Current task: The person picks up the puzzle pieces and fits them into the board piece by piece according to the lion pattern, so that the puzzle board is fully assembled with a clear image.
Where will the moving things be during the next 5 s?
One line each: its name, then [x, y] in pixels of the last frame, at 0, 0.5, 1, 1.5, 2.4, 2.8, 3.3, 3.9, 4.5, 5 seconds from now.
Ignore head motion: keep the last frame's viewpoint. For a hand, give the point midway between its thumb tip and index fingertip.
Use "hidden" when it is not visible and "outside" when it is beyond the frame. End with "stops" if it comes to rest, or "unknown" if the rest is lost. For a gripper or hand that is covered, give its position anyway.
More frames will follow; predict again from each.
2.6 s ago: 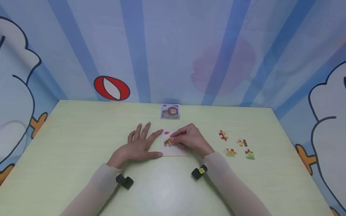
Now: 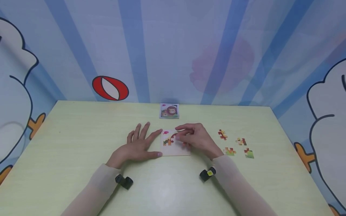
red lion mane puzzle piece: [222, 134] hidden hidden hidden [221, 134] [222, 133] [223, 133] [214, 134] [201, 137] [194, 138]
right hand: [175, 132] [192, 131] [202, 130] [211, 129] [218, 132] [217, 132] [219, 132] [211, 130] [198, 132] [192, 133]

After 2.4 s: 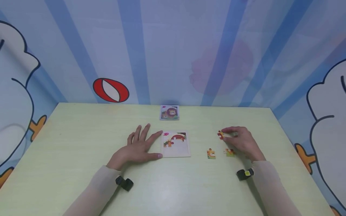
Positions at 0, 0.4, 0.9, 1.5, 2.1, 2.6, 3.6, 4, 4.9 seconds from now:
red lion mane puzzle piece: [222, 135] [222, 135] [223, 134] [214, 135] [201, 138] [194, 139] [181, 141] [177, 141] [176, 142]
right hand: [218, 133] [217, 133] [219, 133] [211, 131] [199, 134] [192, 134] [179, 136] [176, 137] [173, 138]

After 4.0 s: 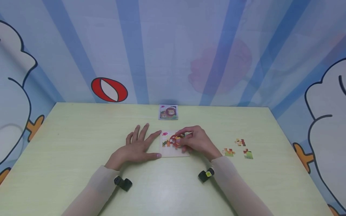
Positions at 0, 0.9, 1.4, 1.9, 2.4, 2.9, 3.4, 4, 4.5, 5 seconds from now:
right hand: [175, 137] [172, 138] [173, 136] [174, 136] [178, 133] [192, 131] [205, 131] [221, 133] [234, 134] [237, 138]

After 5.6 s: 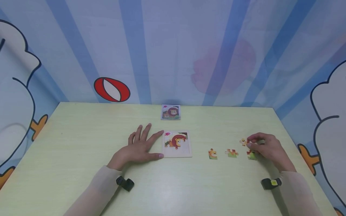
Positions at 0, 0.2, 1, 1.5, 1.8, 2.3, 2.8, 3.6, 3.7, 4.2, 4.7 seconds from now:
lion face puzzle piece: [245, 142] [245, 142] [232, 137] [224, 137] [219, 137] [212, 137] [202, 138] [191, 139] [189, 140] [184, 142] [183, 142]
right hand: [241, 140] [241, 139] [231, 133] [222, 133] [217, 133] [212, 133] [201, 134] [192, 135] [190, 136] [185, 137] [183, 138]

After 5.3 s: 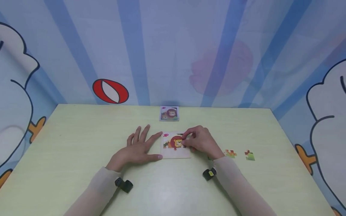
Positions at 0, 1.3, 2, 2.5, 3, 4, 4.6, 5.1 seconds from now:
orange and light green corner puzzle piece: [211, 155] [211, 155] [211, 155] [211, 154] [212, 153] [207, 152] [196, 148] [185, 147]
right hand: [181, 139] [192, 137] [204, 144] [209, 148] [207, 150] [204, 145] [194, 142] [185, 141]

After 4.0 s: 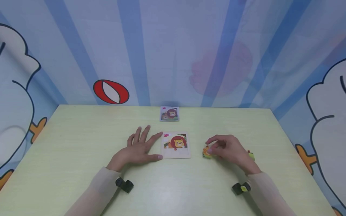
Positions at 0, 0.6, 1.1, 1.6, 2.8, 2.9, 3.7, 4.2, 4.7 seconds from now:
orange and light green corner puzzle piece: [208, 152] [196, 148] [186, 147] [178, 147] [168, 151] stops
right hand: [204, 145] [194, 142] [185, 141] [177, 141] [167, 144] [167, 144] [168, 145] [174, 141] [186, 142]

